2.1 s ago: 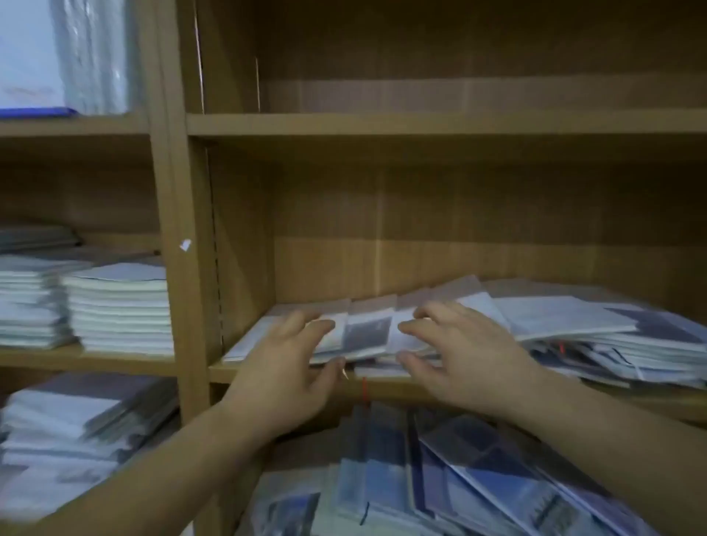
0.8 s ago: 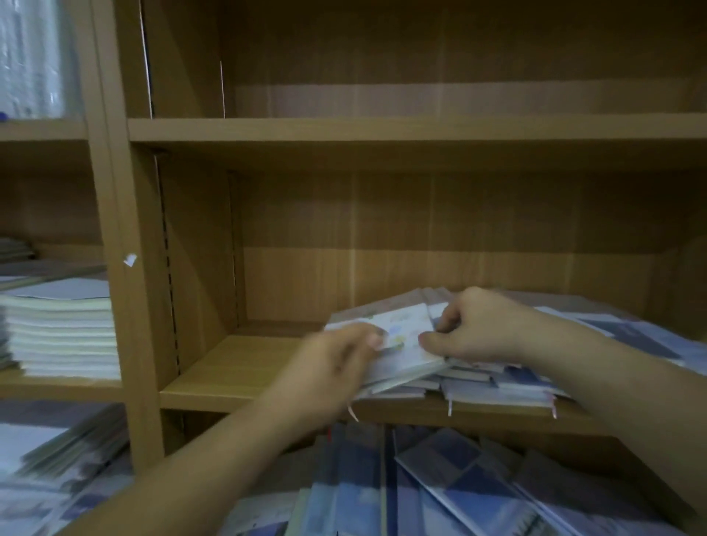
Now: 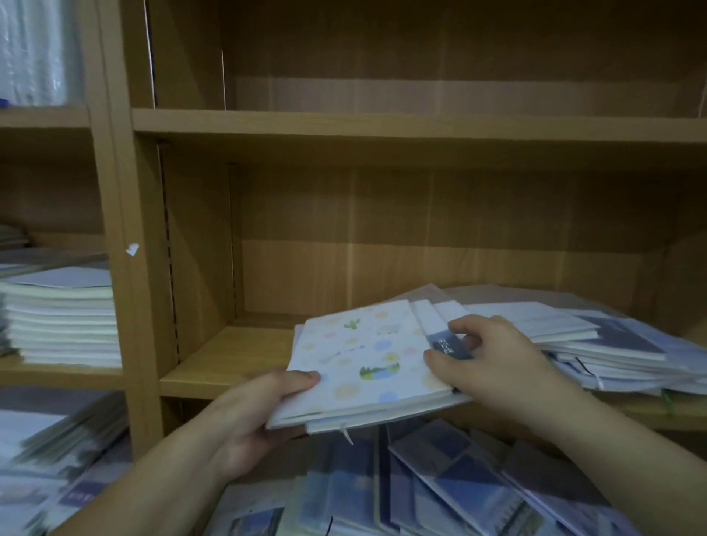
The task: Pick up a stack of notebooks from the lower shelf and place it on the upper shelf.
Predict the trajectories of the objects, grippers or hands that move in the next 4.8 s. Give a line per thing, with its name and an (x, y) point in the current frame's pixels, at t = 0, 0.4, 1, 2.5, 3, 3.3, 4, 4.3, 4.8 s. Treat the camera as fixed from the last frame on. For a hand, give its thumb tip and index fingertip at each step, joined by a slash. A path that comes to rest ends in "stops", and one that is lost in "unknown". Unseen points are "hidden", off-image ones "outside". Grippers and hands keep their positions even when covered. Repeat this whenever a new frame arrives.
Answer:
stack of notebooks with polka-dot cover: (367, 360) (373, 375) (382, 263) (210, 279) (212, 270) (209, 313) (152, 373) (199, 368) (106, 446)
white notebooks with lilac spine and dark title: (347, 331) (347, 331) (347, 331) (347, 331) (347, 331) (347, 331) (347, 331) (316, 358) (380, 340)
left hand: (325, 385)/(323, 385) (355, 394)/(337, 364) (349, 305)/(308, 250) (217, 303)/(190, 268) (224, 319)/(197, 287) (198, 318)/(193, 310) (210, 405)/(216, 384) (221, 396)/(216, 393) (328, 382)/(340, 362)
right hand: (424, 351)/(441, 330) (439, 350)/(443, 335) (437, 324)/(454, 255) (307, 306)/(324, 255) (306, 315)/(328, 266) (301, 314)/(307, 298) (245, 406)/(279, 366) (325, 404)/(342, 337) (436, 349)/(427, 339)

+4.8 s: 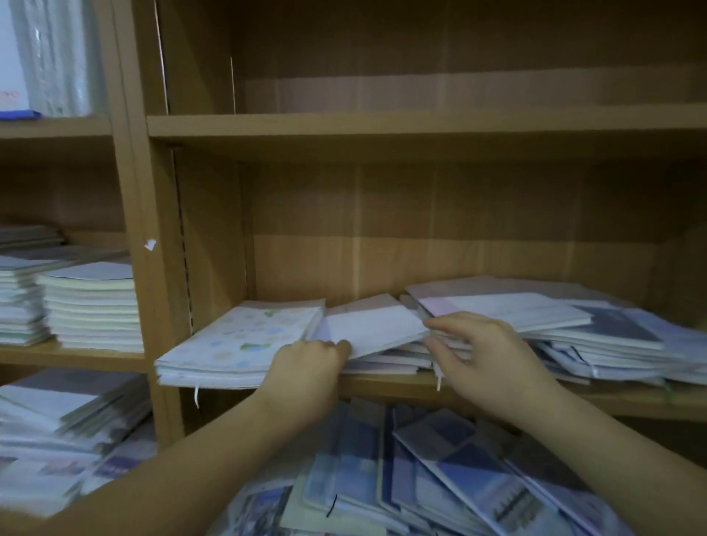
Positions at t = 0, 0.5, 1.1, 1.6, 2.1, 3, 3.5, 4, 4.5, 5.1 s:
white notebooks with lilac spine and dark title: (370, 325) (437, 349) (347, 301) (248, 333) (249, 331) (259, 332) stops
white Free Verse notebooks with lilac spine: (503, 306) (503, 306) (503, 306) (503, 306) (503, 306) (475, 308) (437, 311) (549, 327) (548, 356) (450, 333)
left hand: (330, 367)/(342, 349) (405, 425)/(411, 380) (278, 335)/(280, 318) (187, 344)/(191, 331) (247, 385)/(244, 356) (475, 310)/(453, 309) (411, 311)/(413, 316) (516, 323)/(494, 320) (507, 406)/(488, 350) (396, 375)/(391, 319)
right hand: (430, 336)/(423, 327) (478, 357)/(470, 327) (390, 334)/(398, 298) (276, 350)/(303, 334) (267, 385)/(282, 349) (553, 335)/(559, 309) (565, 337)/(568, 314) (673, 315)/(663, 334) (617, 413)/(642, 344) (512, 395)/(527, 334)

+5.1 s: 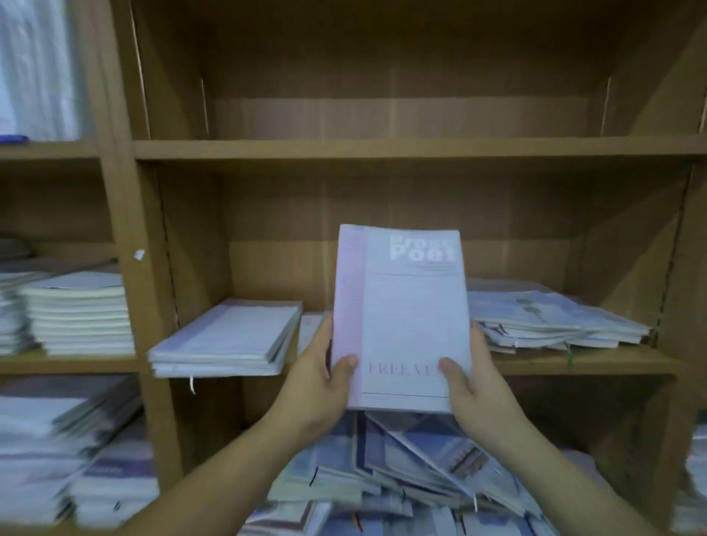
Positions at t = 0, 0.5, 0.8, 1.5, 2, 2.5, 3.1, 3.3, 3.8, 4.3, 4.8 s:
white Free Verse notebooks with lilac spine: (400, 318) (269, 310) (248, 320) (242, 318) (238, 327) stops
notebooks with blue sky and railway sign cover: (519, 307) (519, 307) (519, 307) (519, 307) (507, 296) (517, 300) (451, 300) (470, 297) (518, 317) (512, 296) (362, 297)
left hand: (353, 350)/(348, 307) (197, 312)/(202, 309) (174, 314)/(172, 319) (226, 344)/(223, 331) (416, 330)/(410, 320) (469, 302)/(462, 312) (424, 309)/(424, 313) (438, 305)/(436, 305) (487, 327)/(482, 327) (464, 346)/(443, 287) (309, 310)/(300, 295)
right hand: (441, 358)/(452, 313) (292, 310)/(294, 300) (251, 317)/(278, 314) (263, 355)/(273, 328) (503, 325)/(505, 313) (553, 327)/(546, 321) (553, 319)/(539, 303) (544, 333)/(541, 322) (563, 327)/(587, 316) (558, 352)/(579, 291) (403, 328)/(427, 278)

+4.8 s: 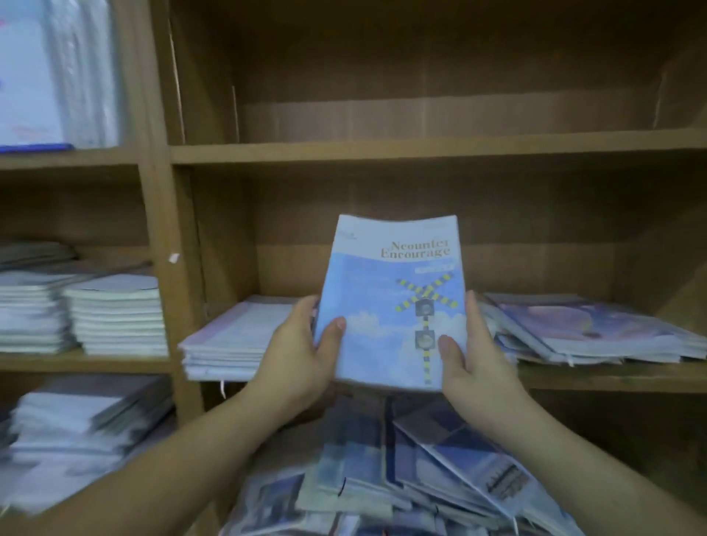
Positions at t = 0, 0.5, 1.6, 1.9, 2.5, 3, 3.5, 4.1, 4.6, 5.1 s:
notebooks with blue sky and railway sign cover: (394, 304) (259, 299) (246, 323) stops
notebooks with hot-air balloon cover: (574, 320) (574, 320) (574, 320) (543, 321) (479, 309) (461, 304) (413, 302) (373, 319) stops
stack of small white notebooks with Chinese lettering: (674, 334) (674, 334) (674, 334) (674, 334) (674, 334) (674, 334) (674, 334) (674, 334) (630, 322) (637, 340)
left hand: (340, 317)/(330, 301) (194, 293)/(191, 303) (409, 359)/(408, 341) (535, 371)/(537, 330) (439, 331)/(475, 313) (470, 331)/(445, 323) (351, 362)/(375, 321) (528, 339)/(531, 319) (599, 356)/(576, 329) (512, 351)/(520, 320)
right hand: (440, 337)/(464, 285) (288, 306)/(289, 306) (453, 336)/(453, 329) (602, 363)/(609, 322) (579, 356)/(597, 325) (597, 316)/(617, 325) (464, 308)/(457, 298) (624, 333)/(627, 331) (637, 325)/(627, 345) (517, 319)/(510, 315)

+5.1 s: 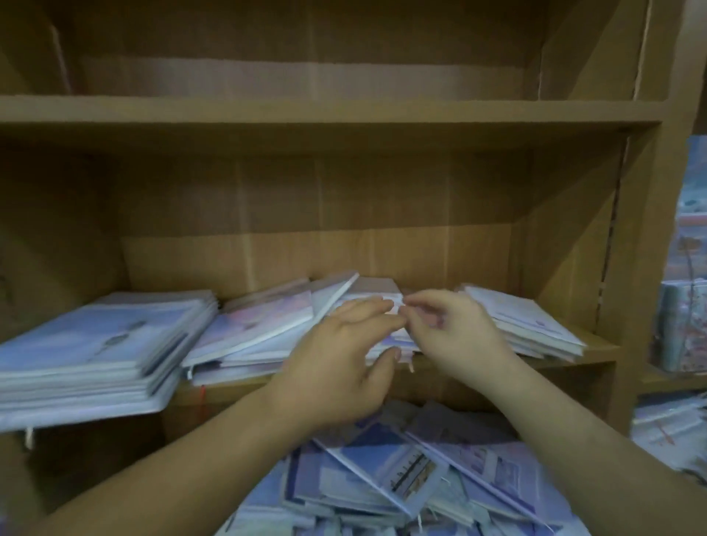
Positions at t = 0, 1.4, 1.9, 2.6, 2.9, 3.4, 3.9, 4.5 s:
notebooks with hot-air balloon cover: (256, 323) (285, 349) (318, 327) (330, 280) (309, 284) (191, 294) (173, 310) (150, 305)
left hand: (392, 349)/(402, 312) (231, 386)/(213, 350) (250, 371)/(243, 315) (263, 347)/(220, 288) (210, 336)/(209, 292) (3, 288)/(22, 303) (26, 358)/(48, 352) (232, 377)/(245, 356)
right hand: (404, 311)/(399, 305) (333, 347)/(336, 308) (354, 344)/(359, 288) (345, 325)/(366, 257) (323, 327)/(344, 267) (169, 288)/(189, 280) (48, 375)/(137, 312) (293, 364)/(304, 361)

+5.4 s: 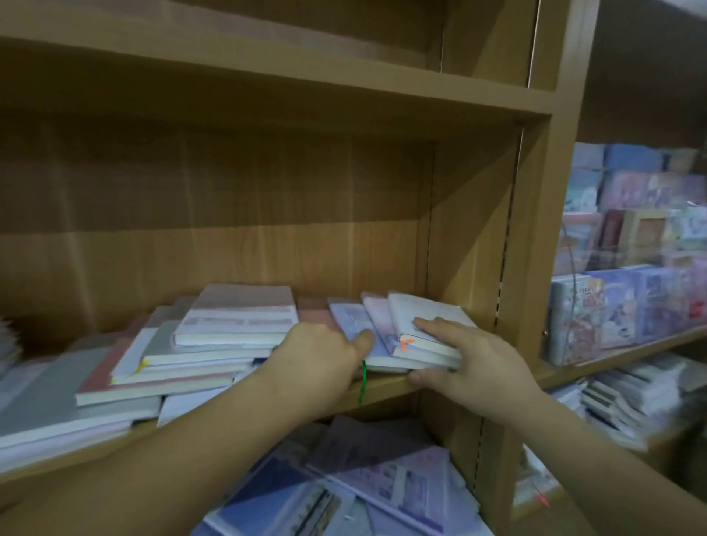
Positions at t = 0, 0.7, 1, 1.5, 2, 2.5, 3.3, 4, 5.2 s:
stack of small white notebooks with Chinese lettering: (429, 326) (392, 343) (406, 339) (413, 289) (413, 284) (412, 345) (399, 278) (423, 274) (442, 314)
dusty pink notebook: (316, 313) (316, 313) (316, 313) (316, 313) (316, 313) (316, 313) (316, 313) (316, 313) (340, 349)
left hand: (331, 388)/(347, 348) (358, 365)/(316, 365) (386, 347)/(359, 361) (371, 322)/(347, 261) (378, 311)/(378, 271) (365, 334)/(364, 358) (348, 320)/(324, 238) (389, 317)/(389, 278) (309, 393)/(317, 378)
right hand: (408, 376)/(415, 312) (415, 328)/(407, 336) (421, 348)/(443, 337) (433, 342)/(452, 281) (431, 322)/(447, 272) (431, 355)/(433, 350) (408, 338)/(434, 260) (447, 311)/(453, 272) (430, 361)/(419, 345)

